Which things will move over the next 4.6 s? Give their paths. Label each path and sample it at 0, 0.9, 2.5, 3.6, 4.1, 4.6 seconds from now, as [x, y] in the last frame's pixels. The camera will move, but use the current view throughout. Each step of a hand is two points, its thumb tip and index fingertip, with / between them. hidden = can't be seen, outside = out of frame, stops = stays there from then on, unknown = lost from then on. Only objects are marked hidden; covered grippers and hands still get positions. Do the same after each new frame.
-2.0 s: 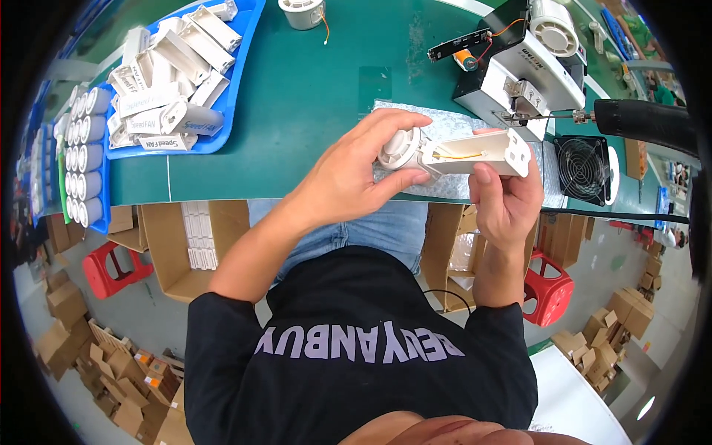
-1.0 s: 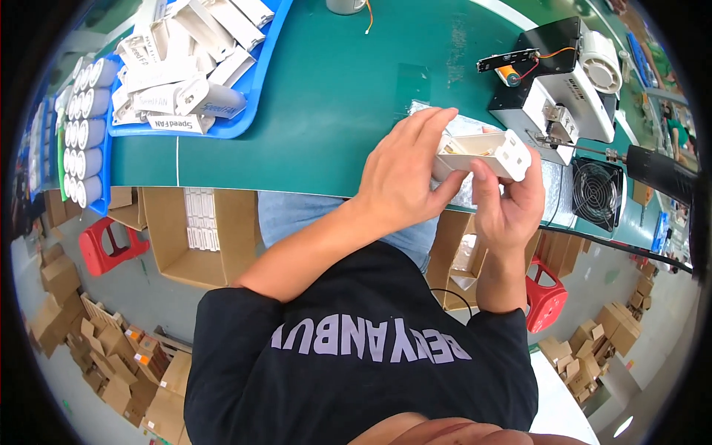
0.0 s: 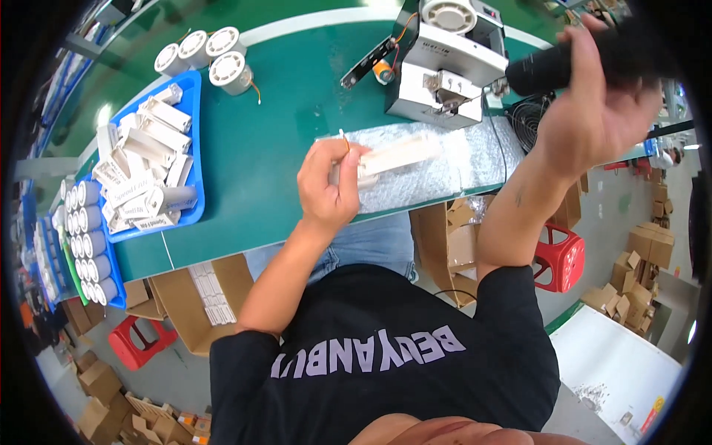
black electric screwdriver: [573, 63] hidden [670, 127] [543, 81] [525, 92] [629, 153]
left hand: [351, 153]/[355, 155] [349, 152]/[347, 156] [342, 150]/[339, 153] [352, 154]/[349, 162] [350, 152]/[345, 158] [342, 147]/[347, 155]

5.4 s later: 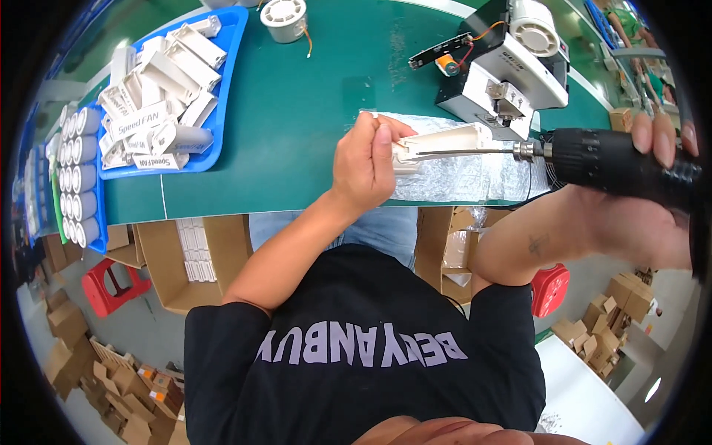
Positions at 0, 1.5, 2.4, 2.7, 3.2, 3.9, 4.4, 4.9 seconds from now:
white round fan head: [404, 164] [395, 163] [415, 168] [413, 172] [374, 151] outside outside outside
white fan handle shell: [443, 141] [427, 140] [458, 157] [458, 161] [369, 138] outside outside outside
black electric screwdriver: [617, 162] [629, 76] [604, 155] [598, 151] [607, 81] [626, 114] [639, 117] [639, 117]
white round fan head: [284, 19] [284, 19] [284, 19] [284, 19] [284, 19] [284, 19] [296, 13] [310, 80]
white fan handle shell: [184, 139] [184, 139] [184, 139] [184, 139] [184, 139] [184, 139] [184, 139] [332, 118]
left hand: [390, 125]/[389, 138] [382, 127]/[386, 138] [401, 136]/[398, 144] [397, 137]/[398, 145] [367, 126]/[380, 127] outside [319, 34]/[293, 1] [344, 81]/[307, 51]

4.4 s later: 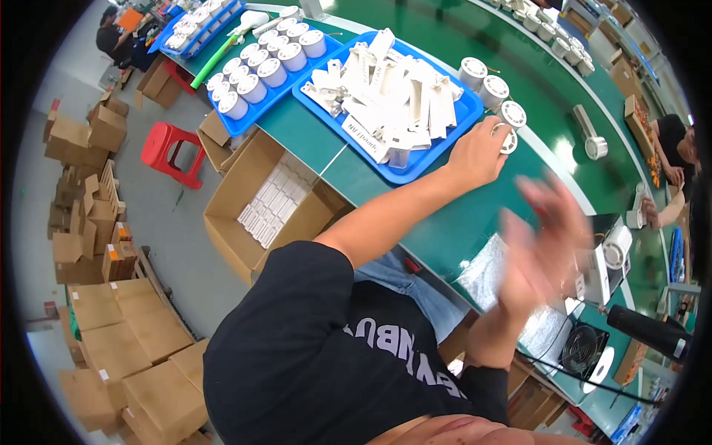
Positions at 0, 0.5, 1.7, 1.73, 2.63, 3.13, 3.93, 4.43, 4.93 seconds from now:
black electric screwdriver: [647, 330] [647, 330] [647, 330] [647, 330] [647, 330] [647, 330] [646, 289] [610, 359] [609, 332]
white round fan head: [504, 139] [488, 192] [488, 253] [490, 255] [487, 269] [487, 278] [496, 279] [500, 283] [501, 283]
white fan handle shell: [399, 154] [495, 228] [524, 287] [526, 290] [515, 277] [511, 290] [515, 288] [521, 294] [524, 294]
left hand: [502, 161]/[506, 128] [500, 207]/[495, 171] [489, 272]/[506, 238] [488, 275]/[508, 242] [486, 289]/[508, 261] [486, 276]/[491, 276] [503, 256]/[502, 256] stops
right hand: [512, 232]/[554, 187] [522, 238]/[533, 216] [512, 293]/[546, 286] [514, 292]/[550, 284] [499, 287]/[530, 270] [499, 294]/[525, 287] unknown

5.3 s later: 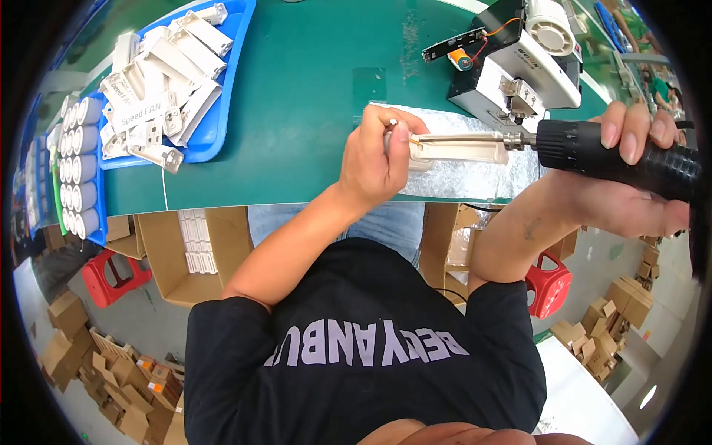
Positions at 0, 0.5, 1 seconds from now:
black electric screwdriver: [606, 154] [647, 105] [637, 192]
white fan handle shell: [458, 148] [450, 134] [454, 142]

